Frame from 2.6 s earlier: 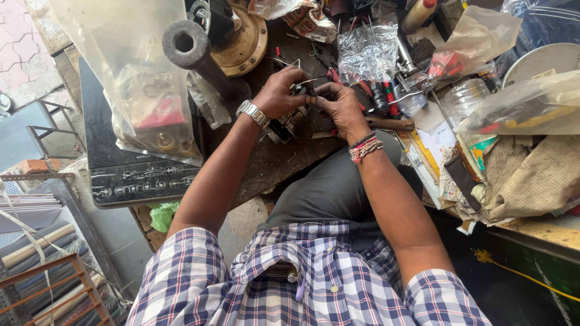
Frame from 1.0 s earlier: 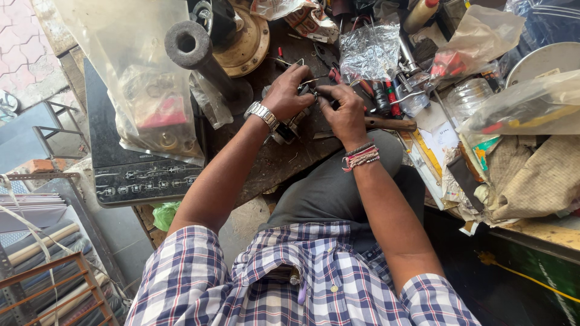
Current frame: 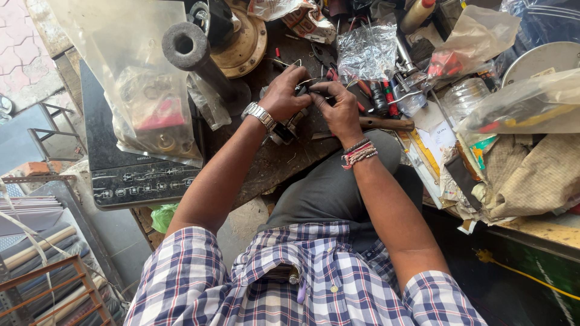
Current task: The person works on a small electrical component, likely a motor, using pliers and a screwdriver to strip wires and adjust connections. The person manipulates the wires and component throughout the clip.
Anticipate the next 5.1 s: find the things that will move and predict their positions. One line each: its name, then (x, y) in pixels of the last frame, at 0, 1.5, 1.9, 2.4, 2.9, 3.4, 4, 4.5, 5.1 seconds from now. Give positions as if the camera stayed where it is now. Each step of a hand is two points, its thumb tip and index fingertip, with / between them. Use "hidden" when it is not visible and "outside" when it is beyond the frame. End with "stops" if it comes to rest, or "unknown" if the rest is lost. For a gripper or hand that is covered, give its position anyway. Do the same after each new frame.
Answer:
left hand: (311, 97)/(306, 81) (307, 99)/(307, 86) (306, 99)/(306, 87) (304, 97)/(305, 86) (307, 105)/(306, 84) (305, 105)/(305, 88) (298, 96)/(302, 87) (298, 95)/(299, 83) (297, 92)/(294, 75)

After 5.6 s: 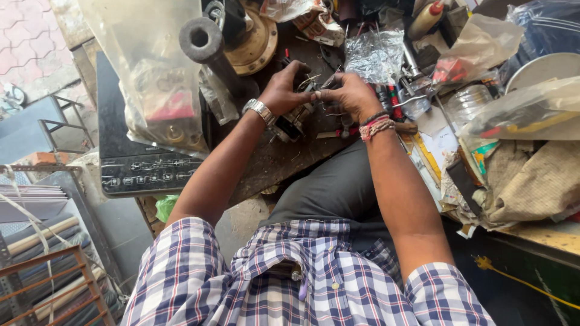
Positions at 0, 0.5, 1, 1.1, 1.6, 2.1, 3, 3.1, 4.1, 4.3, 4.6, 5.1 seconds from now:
left hand: (315, 97)/(306, 68) (316, 91)/(310, 69) (313, 92)/(312, 79) stops
right hand: (316, 95)/(323, 91) (326, 86)/(326, 81) (330, 67)/(328, 69) (329, 65)/(329, 66) (341, 82)/(340, 83) (341, 100)/(334, 97) (324, 106)/(320, 99) (322, 106)/(322, 99) (330, 84)/(330, 80) (328, 88)/(331, 80) (329, 99)/(327, 91) (330, 85)/(330, 83)

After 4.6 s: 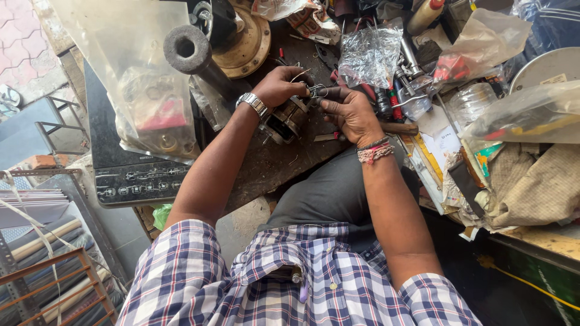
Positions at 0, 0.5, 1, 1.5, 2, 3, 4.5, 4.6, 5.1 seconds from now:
right hand: (325, 102)/(322, 94) (325, 88)/(325, 85) (318, 87)/(322, 82) (315, 85)/(315, 79) (314, 90)/(314, 80) (315, 86)/(315, 80) (394, 81)/(403, 72) (396, 88)/(399, 80) (313, 114)/(309, 102)

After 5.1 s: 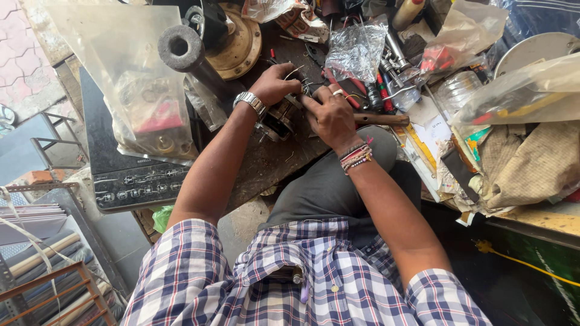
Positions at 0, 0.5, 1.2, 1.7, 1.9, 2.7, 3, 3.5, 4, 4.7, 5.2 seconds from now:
blue-handled long-nose pliers: (396, 76) (396, 76) (396, 76) (396, 76) (396, 76) (396, 76) (394, 75) (409, 76) (436, 94) (330, 137) (327, 125)
right hand: (307, 109)/(302, 97) (304, 107)/(298, 95) (308, 109)/(305, 95) (406, 81)/(412, 73) (412, 90)/(411, 76) (422, 82)/(430, 78) (394, 102)/(409, 91) (418, 96)/(433, 95) (461, 112)/(478, 124) (332, 160)/(351, 158) (330, 146)/(348, 148)

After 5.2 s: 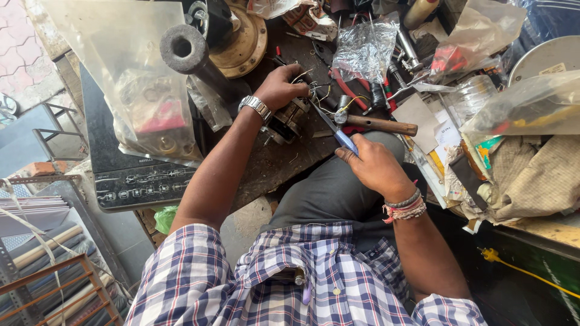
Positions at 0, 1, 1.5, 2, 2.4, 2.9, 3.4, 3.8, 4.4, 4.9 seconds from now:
blue-handled long-nose pliers: (335, 129) (341, 135) (337, 131) (329, 150) (344, 130) (415, 76) (409, 75) stops
left hand: (306, 91)/(306, 83) (306, 88)/(306, 81) (307, 90)/(306, 82) (307, 91)/(306, 83) (310, 94)/(309, 79) (309, 92)/(308, 77) (309, 96)/(302, 75) (308, 97)/(305, 76) (308, 99)/(305, 80) (307, 108)/(308, 78)
right hand: (337, 151)/(355, 153) (347, 154)/(355, 159) (339, 149)/(349, 156) (332, 168)/(340, 165) (356, 145)/(352, 149) (409, 107)/(425, 87) (313, 93)/(316, 85) (313, 94)/(314, 89) stops

